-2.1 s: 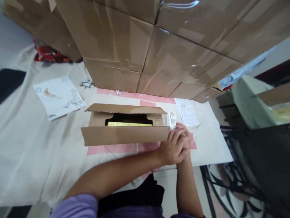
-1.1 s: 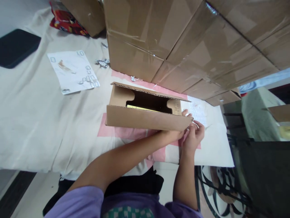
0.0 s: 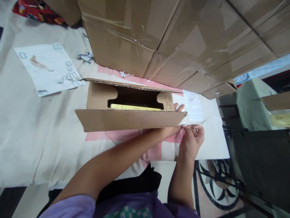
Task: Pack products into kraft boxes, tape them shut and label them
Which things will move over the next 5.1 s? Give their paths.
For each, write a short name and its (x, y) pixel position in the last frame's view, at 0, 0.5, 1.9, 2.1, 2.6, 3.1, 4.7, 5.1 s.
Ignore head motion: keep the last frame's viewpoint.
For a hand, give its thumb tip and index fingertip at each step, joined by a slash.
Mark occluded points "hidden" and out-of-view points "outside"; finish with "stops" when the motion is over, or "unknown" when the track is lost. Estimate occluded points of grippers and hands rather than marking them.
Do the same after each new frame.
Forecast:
kraft box with yellow product: (130, 108) (130, 108) (130, 108) (130, 108) (130, 108) (130, 108) (139, 111) (125, 104)
piece of clear tape: hidden hidden hidden hidden (179, 128) (184, 132) hidden (111, 71)
left hand: (184, 125)/(184, 107) (182, 125)/(183, 106) (183, 126)/(183, 107) (183, 126)/(182, 107) (175, 128)/(183, 109) (180, 129)/(183, 115) unknown
right hand: (185, 126)/(193, 128) (184, 128)/(191, 130) (184, 128)/(192, 134) (183, 128)/(190, 134) (178, 128)/(184, 136) (194, 132)/(194, 139) (165, 102)/(160, 98) (159, 110)/(152, 98)

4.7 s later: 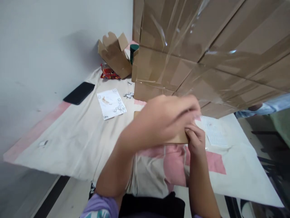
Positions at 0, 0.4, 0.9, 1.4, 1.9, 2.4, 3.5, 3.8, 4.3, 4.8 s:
kraft box with yellow product: (170, 134) (161, 130) (161, 131) (160, 131) (162, 127) (163, 126) (164, 126) (164, 125) stops
piece of clear tape: hidden (160, 114) (171, 119) (177, 123) (159, 120) (161, 122) (160, 120) (157, 121) stops
left hand: (195, 113)/(194, 121) (160, 112)/(160, 115) (169, 122)/(173, 124) (182, 127)/(177, 127) (159, 120)/(161, 120) (165, 119)/(169, 108) (162, 117)/(161, 117) (161, 119)/(157, 117) (162, 121)/(159, 117) (159, 122)/(160, 113)
right hand: (187, 129)/(182, 125) (183, 135)/(177, 126) (182, 133)/(175, 127) (181, 133)/(175, 127) (182, 132)/(176, 126) stops

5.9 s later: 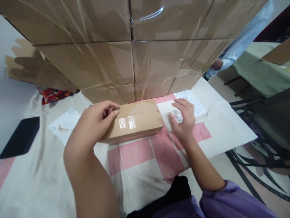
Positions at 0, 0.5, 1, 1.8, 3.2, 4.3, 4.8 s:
mostly used white label sheet: (65, 125) (65, 125) (64, 124) (60, 127) (59, 120) (59, 126) (59, 126)
left hand: (115, 112)/(118, 110) (37, 122)/(38, 117) (86, 129)/(86, 126) (70, 130)/(73, 127) (67, 134)/(72, 134) (73, 141)/(77, 140) (62, 140)/(53, 139)
right hand: (168, 113)/(170, 104) (175, 129)/(175, 127) (109, 190)/(100, 193) (69, 135)/(74, 133) (67, 131)/(69, 133) (70, 131)/(71, 131) (72, 128)/(74, 129)

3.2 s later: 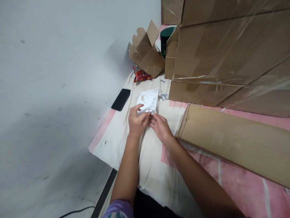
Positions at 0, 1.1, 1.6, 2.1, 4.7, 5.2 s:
kraft box with yellow product: (233, 140) (233, 140) (233, 140) (233, 140) (184, 128) (182, 127)
mostly used white label sheet: (148, 101) (147, 106) (149, 106) (148, 107) hidden hidden
small white label sticker: hidden hidden hidden hidden (218, 159) (211, 158)
left hand: (148, 114)/(149, 115) (150, 122)/(153, 122) (149, 119)/(146, 116) (139, 110)/(132, 108) (160, 107)/(162, 109) (158, 106)/(156, 110)
right hand: (152, 113)/(149, 114) (152, 113)/(150, 113) (153, 111)/(151, 111) (150, 116)/(152, 111) (220, 160)/(224, 164) (213, 160)/(216, 164)

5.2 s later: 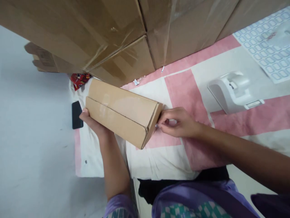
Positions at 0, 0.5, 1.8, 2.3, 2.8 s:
kraft box with yellow product: (122, 113) (122, 112) (126, 103) stops
piece of clear tape: (103, 111) (103, 110) (110, 104) stops
small white label sticker: (157, 126) (157, 125) (160, 120) hidden hidden
right hand: (159, 126)/(161, 129) (159, 124)/(162, 127) (160, 121)/(163, 115) (161, 119)/(161, 120) (161, 118)/(162, 118)

